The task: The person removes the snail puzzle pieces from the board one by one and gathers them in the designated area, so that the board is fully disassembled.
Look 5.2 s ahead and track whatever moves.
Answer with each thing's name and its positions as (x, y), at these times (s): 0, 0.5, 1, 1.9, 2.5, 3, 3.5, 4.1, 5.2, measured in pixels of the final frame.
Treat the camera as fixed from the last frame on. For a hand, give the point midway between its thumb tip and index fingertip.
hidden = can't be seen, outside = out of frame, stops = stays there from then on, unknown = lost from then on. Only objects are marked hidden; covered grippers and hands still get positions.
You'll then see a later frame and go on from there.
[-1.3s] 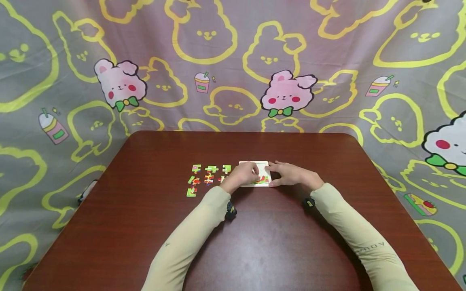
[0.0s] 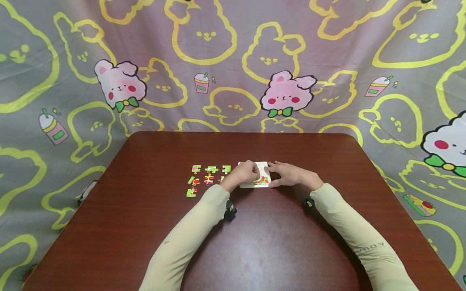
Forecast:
green-edged snail puzzle piece with red and blue stripes: (257, 181) (254, 182) (240, 180) (213, 184) (209, 190) stops
left hand: (257, 178) (255, 176) (241, 175) (214, 181) (210, 186) (217, 181) (236, 175) (253, 175) (260, 180)

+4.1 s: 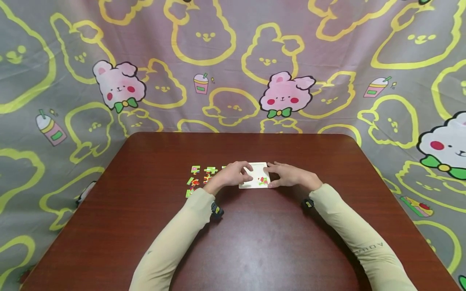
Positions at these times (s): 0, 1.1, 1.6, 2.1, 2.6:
green and orange corner puzzle piece: (263, 181) (264, 180) (262, 179) (255, 179) (238, 181)
left hand: (252, 176) (259, 180) (259, 179) (252, 176) (236, 179)

